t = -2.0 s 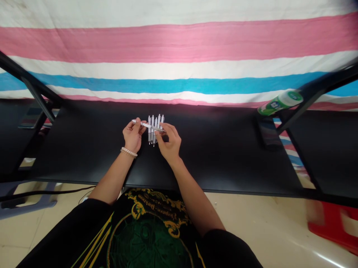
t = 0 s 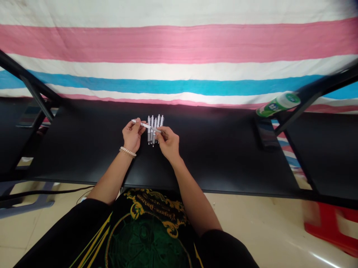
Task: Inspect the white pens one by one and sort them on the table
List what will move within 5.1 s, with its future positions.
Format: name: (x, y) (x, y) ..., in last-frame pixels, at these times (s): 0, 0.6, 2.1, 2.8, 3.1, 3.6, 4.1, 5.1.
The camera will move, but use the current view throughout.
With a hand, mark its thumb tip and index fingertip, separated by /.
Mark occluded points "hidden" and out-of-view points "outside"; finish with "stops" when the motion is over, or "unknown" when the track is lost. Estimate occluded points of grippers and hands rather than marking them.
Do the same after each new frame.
white retractable pen: (147, 127) (146, 127) (142, 133) (144, 128) (146, 128) (145, 129) (135, 135) (139, 138)
left hand: (140, 118)/(140, 120) (139, 118)/(140, 120) (126, 116)/(133, 126) (136, 115)/(141, 121) (136, 116)/(142, 120) (135, 115)/(141, 119) (117, 118)/(125, 131) (123, 116)/(130, 131)
right hand: (156, 132)/(158, 128) (157, 132)/(156, 131) (150, 139)/(150, 136) (152, 135)/(153, 130) (154, 134)/(154, 129) (151, 135)/(150, 137) (167, 125)/(165, 129) (164, 126)/(163, 130)

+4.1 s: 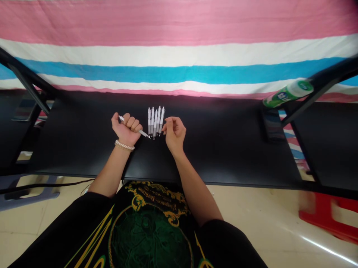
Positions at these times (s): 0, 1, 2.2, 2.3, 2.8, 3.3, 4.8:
white retractable pen: (135, 128) (139, 131) (186, 109) stops
white retractable pen: (149, 122) (149, 122) (144, 119) (143, 121) (147, 114) (144, 118) (145, 118)
left hand: (115, 110)/(124, 124) (122, 108)/(129, 124) (147, 124)/(147, 116) (146, 124)/(147, 116) (151, 116)/(143, 108) (138, 110)/(138, 110) (137, 109)/(137, 110)
right hand: (169, 117)/(166, 121) (165, 118)/(164, 122) (175, 122)/(175, 118) (170, 123)/(167, 120) (156, 123)/(154, 121) (158, 125)/(154, 122) (159, 123)/(156, 122)

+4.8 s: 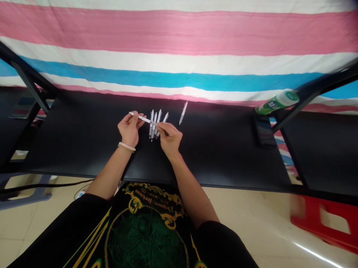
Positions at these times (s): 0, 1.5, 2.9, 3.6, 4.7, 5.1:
white retractable pen: (145, 120) (145, 121) (146, 121) (145, 121) (137, 130) (138, 131)
left hand: (137, 111)/(137, 112) (138, 112)/(139, 113) (140, 113)/(140, 113) (133, 108)/(138, 112) (119, 111)/(126, 126) (122, 111)/(128, 125)
right hand: (159, 126)/(155, 124) (155, 128)/(156, 127) (155, 128)/(154, 130) (153, 131)/(152, 130) (161, 126)/(160, 132) (160, 126)/(159, 133)

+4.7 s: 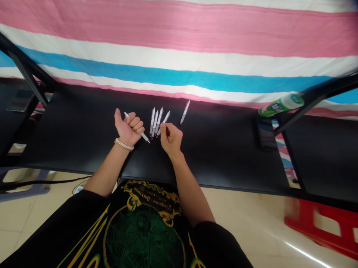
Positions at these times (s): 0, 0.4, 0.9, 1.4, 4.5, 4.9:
white retractable pen: (138, 128) (138, 129) (138, 127) (138, 128) (181, 114) (181, 114)
left hand: (119, 107)/(127, 123) (122, 107)/(128, 122) (125, 109)/(128, 122) (126, 111)/(127, 122) unknown
right hand: (162, 124)/(161, 131) (161, 124)/(160, 131) (156, 126)/(156, 133) (155, 127)/(155, 133) (160, 127)/(160, 124) (160, 131)/(158, 131)

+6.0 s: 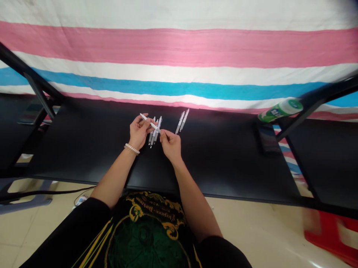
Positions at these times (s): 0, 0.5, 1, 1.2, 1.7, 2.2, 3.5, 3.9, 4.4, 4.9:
white retractable pen: (153, 125) (152, 125) (153, 125) (153, 125) (152, 125) (154, 126) (153, 126) (153, 127) (139, 134) (137, 132)
left hand: (150, 118)/(148, 115) (149, 118)/(145, 116) (148, 118)/(144, 117) (149, 118)/(145, 116) (148, 117)/(144, 116) (150, 118)/(146, 117) (150, 119)/(147, 117) (149, 118)/(146, 117) (125, 114)/(131, 128) (121, 116)/(128, 128)
right hand: (161, 131)/(158, 137) (161, 131)/(159, 126) (161, 131)/(161, 128) (162, 131)/(160, 128) (163, 131)/(161, 126) (163, 132)/(160, 130) (163, 131)/(167, 128) (161, 134)/(161, 133) stops

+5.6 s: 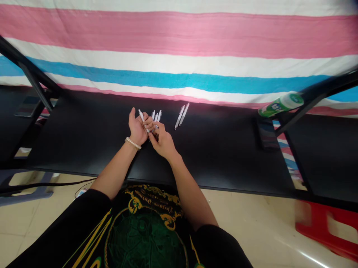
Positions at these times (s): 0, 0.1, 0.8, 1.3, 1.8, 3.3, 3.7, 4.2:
white retractable pen: (145, 124) (147, 124) (175, 119) stops
white retractable pen: (153, 117) (153, 117) (139, 119) (144, 117) (150, 116) (150, 118) (150, 118) (144, 116)
left hand: (133, 106)/(143, 119) (137, 105)/(148, 117) (145, 118)/(144, 112) (145, 115)/(144, 109) (149, 109)/(147, 106) (145, 109)/(142, 108) (145, 109)/(143, 109) (139, 107)/(137, 108)
right hand: (150, 134)/(152, 123) (151, 134)/(151, 122) (166, 127)/(166, 125) (157, 129)/(155, 129) (158, 125)/(157, 124) (159, 126)/(159, 121) stops

